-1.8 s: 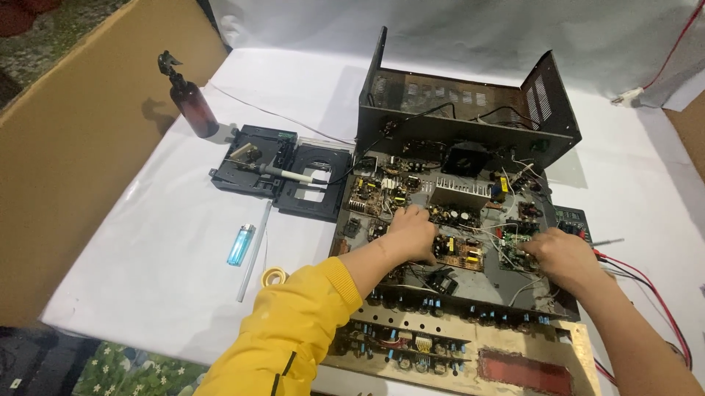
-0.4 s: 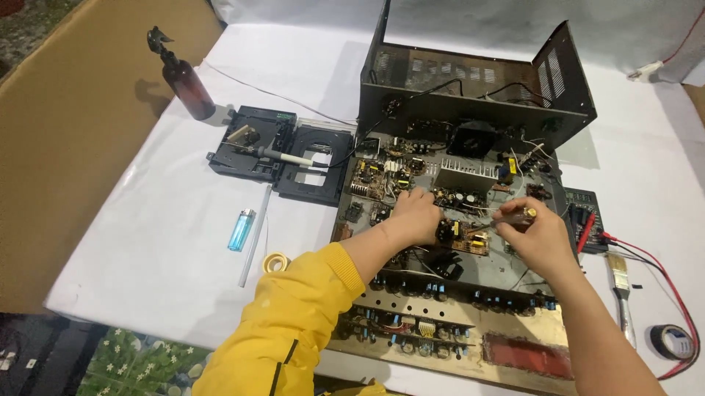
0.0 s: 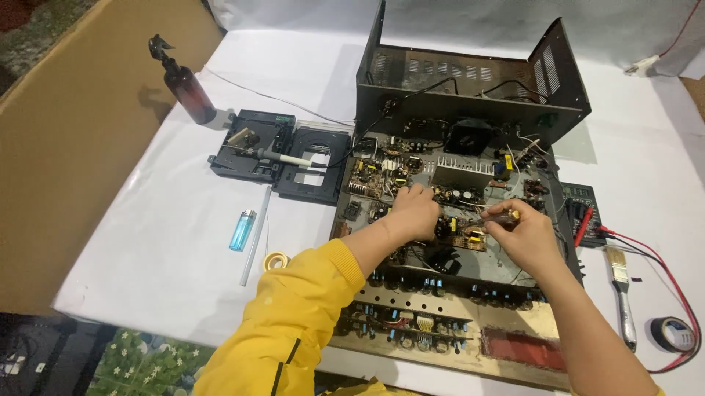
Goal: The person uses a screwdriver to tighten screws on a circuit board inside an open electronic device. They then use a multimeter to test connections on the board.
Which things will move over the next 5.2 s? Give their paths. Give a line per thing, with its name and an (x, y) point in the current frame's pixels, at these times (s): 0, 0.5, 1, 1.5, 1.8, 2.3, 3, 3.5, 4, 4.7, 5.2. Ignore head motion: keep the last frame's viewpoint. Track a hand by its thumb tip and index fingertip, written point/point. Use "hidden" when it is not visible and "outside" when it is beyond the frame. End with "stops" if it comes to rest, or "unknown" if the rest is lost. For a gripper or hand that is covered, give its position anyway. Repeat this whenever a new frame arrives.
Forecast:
screwdriver with clear handle and gold cap: (492, 219) (504, 216) (510, 214) (510, 215) (509, 219) (496, 219) (494, 221) (494, 222) (493, 227) stops
left hand: (433, 235)/(426, 219) (436, 240)/(426, 217) (439, 247)/(441, 212) (442, 246)/(443, 215) (442, 245)/(441, 213) (437, 240)/(433, 220) (438, 239)/(439, 217) (433, 235)/(436, 220) (433, 232)/(440, 218) (431, 234)/(439, 217) (438, 240)/(438, 217)
right hand: (486, 226)/(488, 213) (499, 221)/(504, 209) (509, 213)/(515, 209) (510, 214)/(515, 209) (501, 221)/(501, 216) (488, 224)/(493, 212) (488, 226)/(491, 209) (487, 230)/(486, 215) (480, 234)/(481, 225) stops

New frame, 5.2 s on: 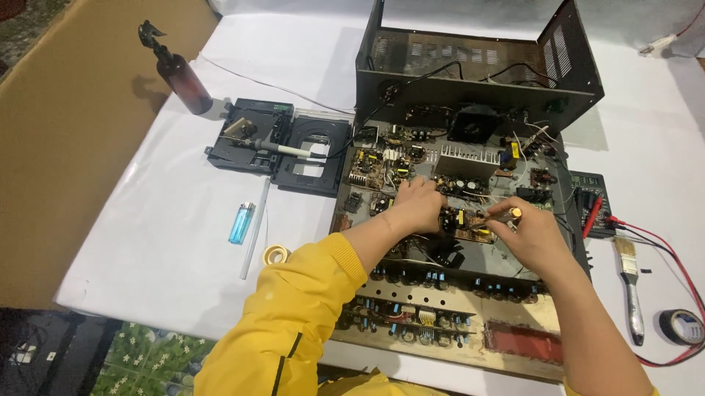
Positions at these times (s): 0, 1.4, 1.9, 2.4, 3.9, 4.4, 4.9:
left hand: (442, 229)/(442, 206) (441, 227)/(443, 204) (436, 220)/(444, 205) (433, 215)/(444, 205) (436, 225)/(442, 205) (443, 234)/(445, 203) (443, 234)/(444, 204)
right hand: (490, 224)/(490, 212) (488, 222)/(493, 215) (482, 224)/(485, 215) (489, 225)/(488, 209) (489, 225)/(494, 216) (501, 211)/(503, 205) (494, 214)/(504, 212)

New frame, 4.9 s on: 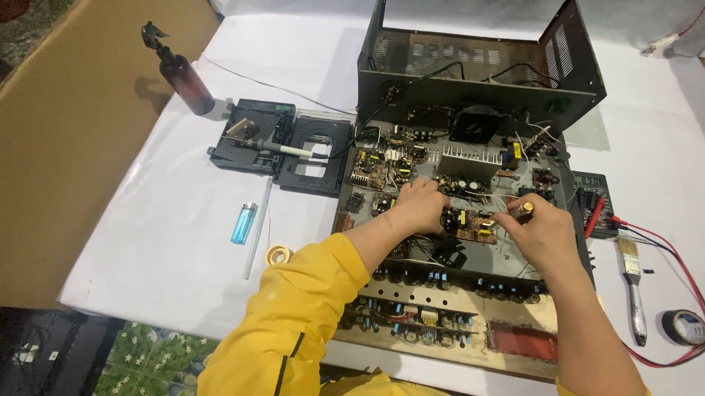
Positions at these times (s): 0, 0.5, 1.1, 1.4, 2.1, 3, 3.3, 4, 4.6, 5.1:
screwdriver with clear handle and gold cap: (508, 216) (511, 216) (491, 225) (485, 221) stops
left hand: (446, 235)/(447, 204) (445, 230)/(450, 201) (436, 213)/(444, 204) (437, 213)/(444, 204) (436, 211)/(443, 205) (443, 227)/(441, 203) (442, 225)/(441, 205) (444, 229)/(442, 203) (439, 216)/(441, 203) (442, 227)/(441, 204)
right hand: (497, 215)/(507, 212) (497, 219)/(505, 202) (481, 231)/(476, 217) (478, 228)/(473, 215) (473, 226)/(480, 214) (473, 228)/(477, 217) (476, 229)/(478, 214) (471, 230)/(480, 219) stops

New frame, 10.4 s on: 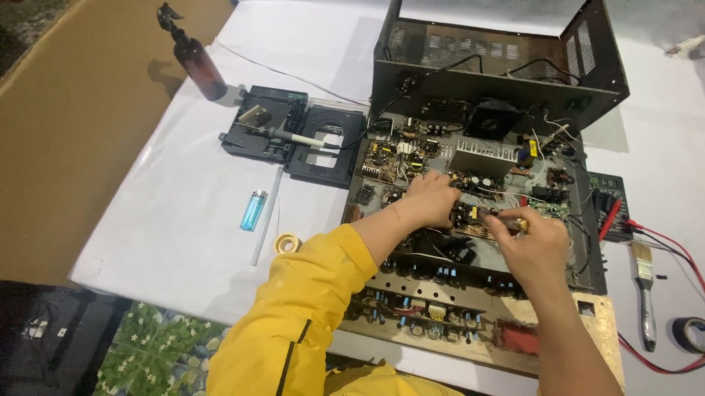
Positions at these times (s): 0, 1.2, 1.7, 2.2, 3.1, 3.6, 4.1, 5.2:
screwdriver with clear handle and gold cap: (501, 222) (507, 260) (497, 252) (450, 243) (457, 245) (454, 247) (451, 251) (454, 245)
left hand: (452, 226)/(457, 199) (390, 240)/(385, 224) (386, 228)/(388, 232) (396, 225)/(396, 231) (395, 229)/(398, 241) (398, 230)/(400, 242) (394, 228)/(398, 241) (392, 227)/(397, 241)
right hand: (493, 218)/(502, 218) (502, 263)/(508, 258) (490, 255)/(492, 245) (445, 253)/(442, 239) (451, 258)/(451, 246) (444, 261)/(453, 243) (443, 265)/(439, 249) (445, 254)/(444, 243)

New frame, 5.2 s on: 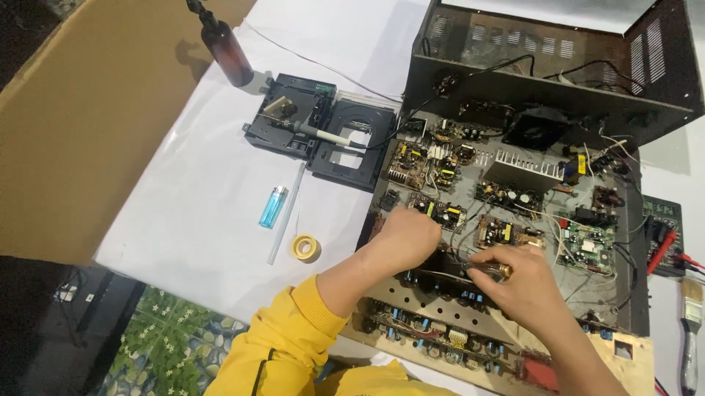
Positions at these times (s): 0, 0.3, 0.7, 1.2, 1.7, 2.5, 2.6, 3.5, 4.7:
screwdriver with clear handle and gold cap: (479, 265) (474, 272) (461, 261) (567, 287) (554, 288) (454, 265) (451, 265) (452, 261) (474, 269)
left hand: (413, 238)/(417, 253) (415, 237)/(417, 252) (419, 239)/(413, 249) (416, 231)/(411, 232) (418, 231)/(421, 232) (419, 239)/(411, 241) (419, 239)/(408, 242) (420, 240)/(410, 245) (421, 241)/(422, 239)
right hand: (468, 274)/(468, 261) (469, 283)/(460, 271) (454, 264)/(464, 255) (565, 293)/(571, 281) (538, 288)/(541, 277) (446, 277)/(444, 259) (444, 276)/(441, 260) (439, 266)/(443, 254) (477, 280)/(479, 263)

